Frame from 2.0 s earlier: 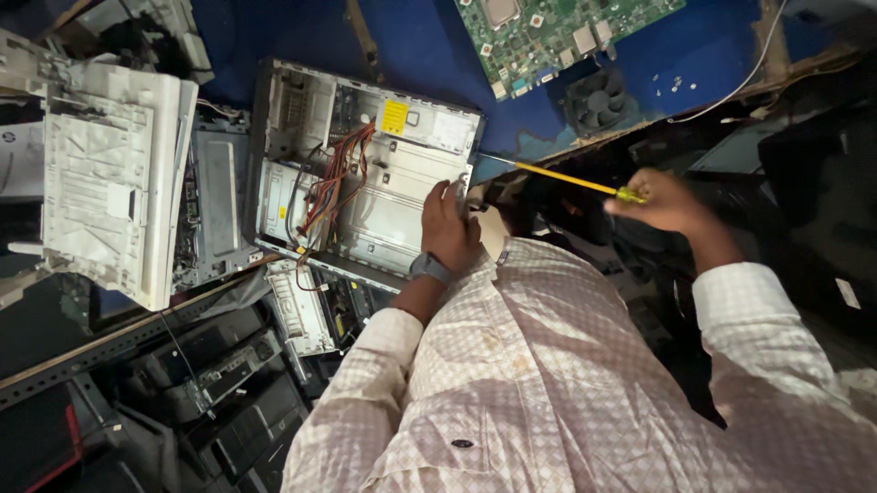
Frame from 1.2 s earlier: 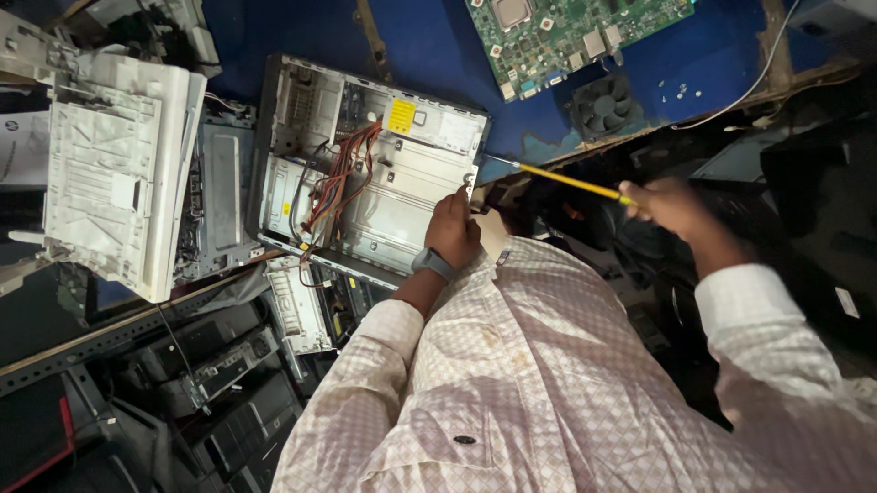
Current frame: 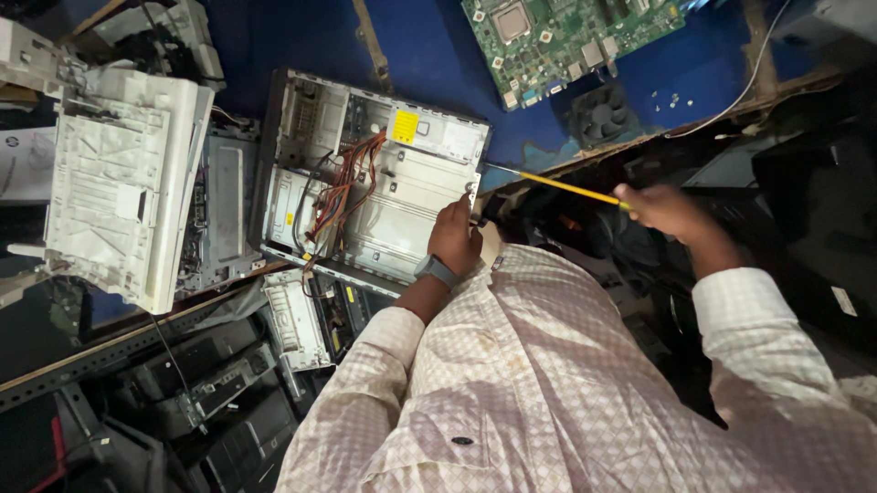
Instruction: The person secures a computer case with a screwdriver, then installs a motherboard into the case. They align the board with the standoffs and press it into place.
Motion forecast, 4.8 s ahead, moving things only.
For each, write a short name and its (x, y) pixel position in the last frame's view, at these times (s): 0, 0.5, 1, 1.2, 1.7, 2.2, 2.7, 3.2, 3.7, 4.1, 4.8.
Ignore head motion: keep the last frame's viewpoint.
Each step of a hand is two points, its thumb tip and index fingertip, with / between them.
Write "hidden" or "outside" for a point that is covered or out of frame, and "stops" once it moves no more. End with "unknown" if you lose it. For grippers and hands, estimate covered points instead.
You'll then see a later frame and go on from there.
long yellow screwdriver: (569, 188) (569, 190) (569, 188) (573, 185) (587, 211) (497, 226) (468, 244) (492, 241) (506, 254) (504, 244) (548, 244)
left hand: (476, 231)/(467, 191) (480, 232)/(470, 193) (477, 233)/(469, 194) (476, 232)/(470, 194) (484, 228)/(463, 185) (469, 214)/(479, 209) (454, 234)/(470, 245) (493, 233)/(496, 203) (512, 245)/(521, 230) (488, 223)/(497, 223) (444, 189)/(446, 179)
right hand: (615, 198)/(640, 219) (618, 200)/(630, 227) (613, 215)/(626, 206) (618, 208)/(628, 200) (634, 243)/(631, 259) (641, 121)/(644, 115) (653, 82)/(663, 76) (555, 194)/(555, 192) (524, 236)/(523, 240) (532, 258)/(533, 259) (604, 281)/(595, 292)

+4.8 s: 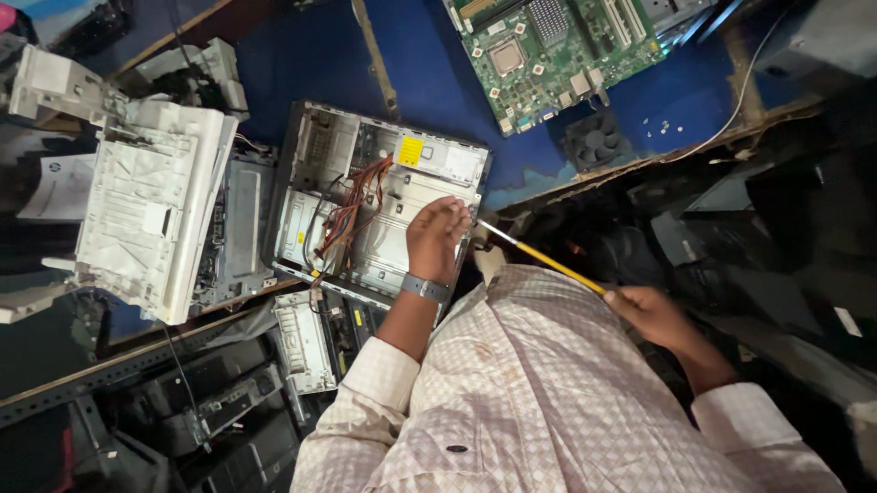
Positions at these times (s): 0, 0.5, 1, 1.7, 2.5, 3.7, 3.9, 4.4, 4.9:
long yellow screwdriver: (554, 263) (550, 254) (555, 256) (578, 242) (571, 213) (567, 202) (571, 198) stops
left hand: (450, 208)/(452, 199) (467, 216)/(471, 205) (473, 218)/(477, 206) (510, 193)/(510, 188) (506, 191)/(492, 177) (527, 186)/(523, 179) (525, 186)/(521, 180) (530, 190)/(523, 183) (532, 188)/(524, 181)
right hand: (609, 298)/(602, 310) (605, 289)/(614, 308) (612, 290)/(616, 308) (620, 280)/(631, 291) (607, 241)/(628, 241) (620, 208)/(629, 231) (621, 218)/(631, 217) (620, 219)/(635, 219) (623, 210)/(639, 218)

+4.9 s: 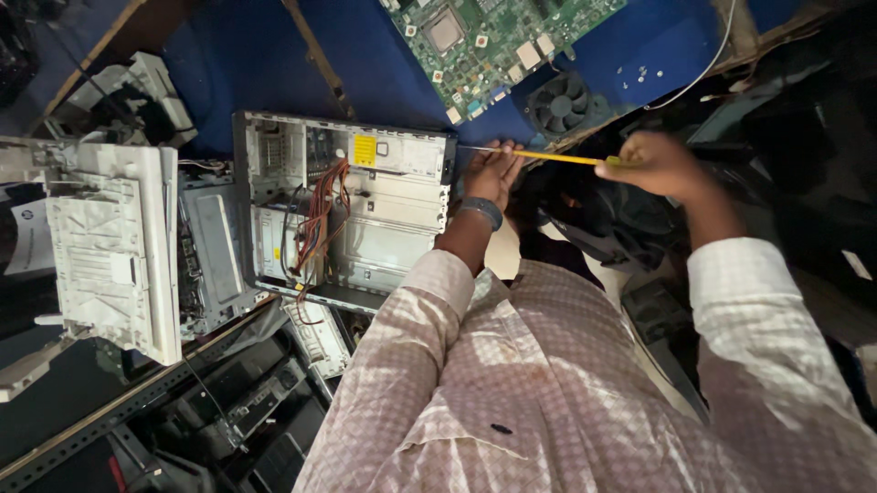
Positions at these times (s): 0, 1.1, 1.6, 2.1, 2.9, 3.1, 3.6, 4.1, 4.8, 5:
open computer case with yellow label: (347, 208) (347, 208) (347, 208) (347, 208) (346, 211) (349, 213) (354, 207) (348, 200) (335, 190) (329, 181)
long yellow screwdriver: (551, 156) (553, 159) (550, 159) (547, 160) (546, 144) (546, 146) (549, 141) (562, 178) (542, 179) (531, 186)
left hand: (507, 150)/(498, 144) (510, 156)/(501, 147) (512, 157)/(502, 143) (507, 152)/(501, 143) (471, 223)/(446, 201) (457, 220)/(444, 200) (453, 227)/(446, 196) (415, 297)/(399, 253) (400, 284)/(395, 273) (403, 267)/(393, 259)
right hand: (604, 162)/(624, 167) (605, 177)/(618, 177) (604, 161)/(621, 178) (606, 155)/(623, 185) (602, 163)/(620, 148) (600, 154)/(617, 145) (609, 144)/(620, 146) (608, 211)/(607, 231) (587, 214)/(584, 235) (578, 219)/(576, 239)

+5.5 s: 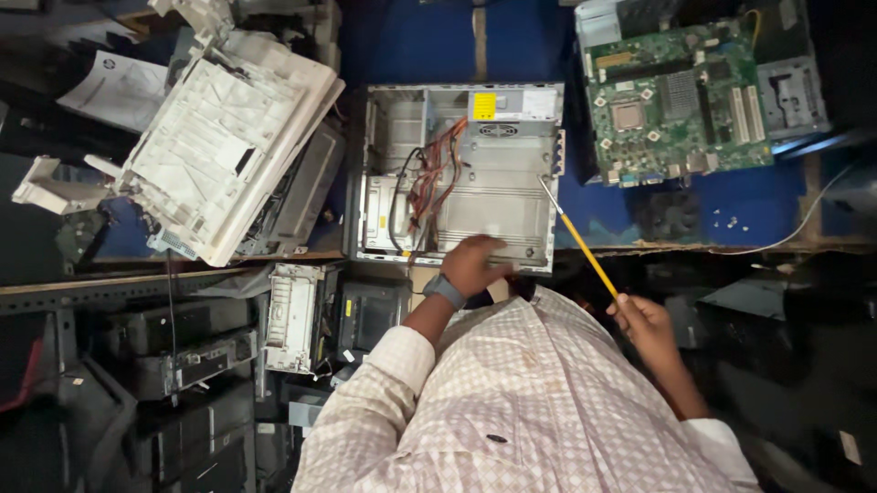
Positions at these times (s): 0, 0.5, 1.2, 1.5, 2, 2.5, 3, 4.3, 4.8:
open computer case with yellow label: (458, 178) (476, 182) stops
long yellow screwdriver: (586, 252) (538, 228) (559, 234) (548, 225) (546, 218) (551, 214) (539, 210) (509, 232) (496, 232)
bundle of red and orange power cables: (432, 175) (443, 137) (464, 163) (459, 159) (456, 156) (448, 156) (436, 161) (453, 175) (453, 175)
left hand: (512, 268)/(502, 249) (455, 153)/(433, 111) (459, 145)/(458, 127) (456, 142)/(452, 115) (440, 145)/(450, 117) (430, 184)/(421, 126) (443, 199)/(445, 166) (207, 410)/(247, 372) (201, 327)/(231, 292)
right hand: (624, 298)/(614, 314) (560, 276)/(549, 291) (570, 287)/(555, 299) (566, 278)/(554, 292) (571, 271)/(559, 286) (576, 267)/(563, 283) (567, 262)/(556, 278) (533, 281)/(524, 296) (518, 285)/(510, 300)

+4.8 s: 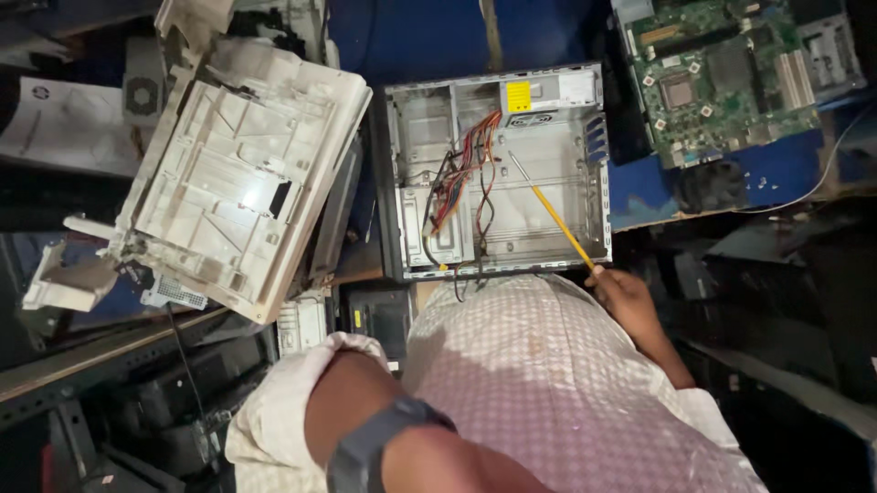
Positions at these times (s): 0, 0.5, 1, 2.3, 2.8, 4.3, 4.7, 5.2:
long yellow screwdriver: (559, 222) (545, 226) (537, 227) (773, 266) (782, 245) hidden hidden hidden
green motherboard: (721, 79) (721, 79) (721, 79) (721, 79) (766, 60) (556, 159) (587, 170) (604, 190)
left hand: (568, 475)/(601, 419) (515, 263)/(515, 235) (564, 259)/(572, 250) (738, 136)/(737, 139) (759, 143)/(753, 149) (563, 266)/(559, 251) (558, 270)/(556, 262) (548, 272)/(549, 270)
right hand: (600, 273)/(590, 289) (578, 276)/(571, 280) (583, 278)/(581, 274) (761, 296)/(763, 324) (775, 277)/(773, 301) (644, 196)/(648, 189) (670, 182)/(689, 159) (612, 193)/(637, 160)

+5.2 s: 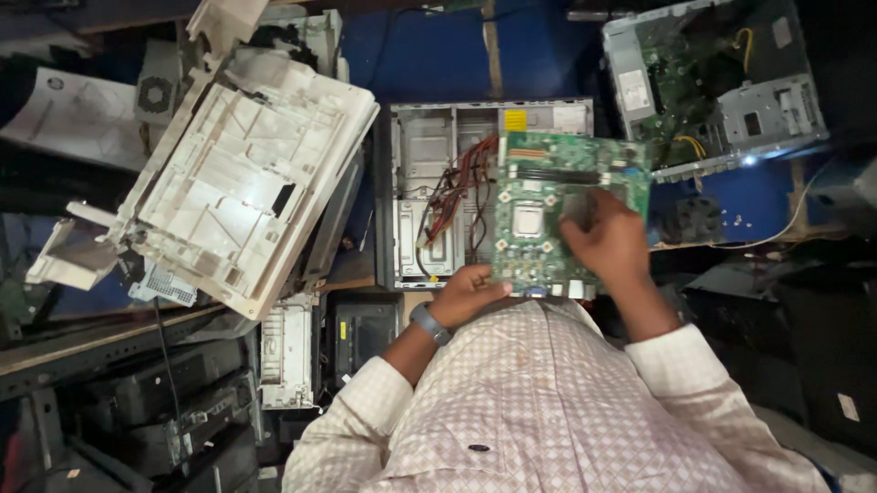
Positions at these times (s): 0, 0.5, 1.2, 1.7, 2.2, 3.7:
green motherboard: (570, 216) (602, 225) (620, 258) (657, 281) (698, 285) (699, 276)
bundle of red and orange power cables: (459, 189) (459, 189) (459, 174) (473, 165) (463, 161) (441, 174)
left hand: (507, 289)/(510, 288) (474, 267)/(475, 256) (453, 239)/(459, 216) (499, 179)/(483, 130) (480, 154)/(472, 150) (443, 199)/(433, 180)
right hand: (564, 218)/(589, 190) (609, 232)/(630, 212) (621, 265)/(648, 254) (659, 286)/(686, 272) (699, 290)/(728, 282) (704, 286)/(730, 280)

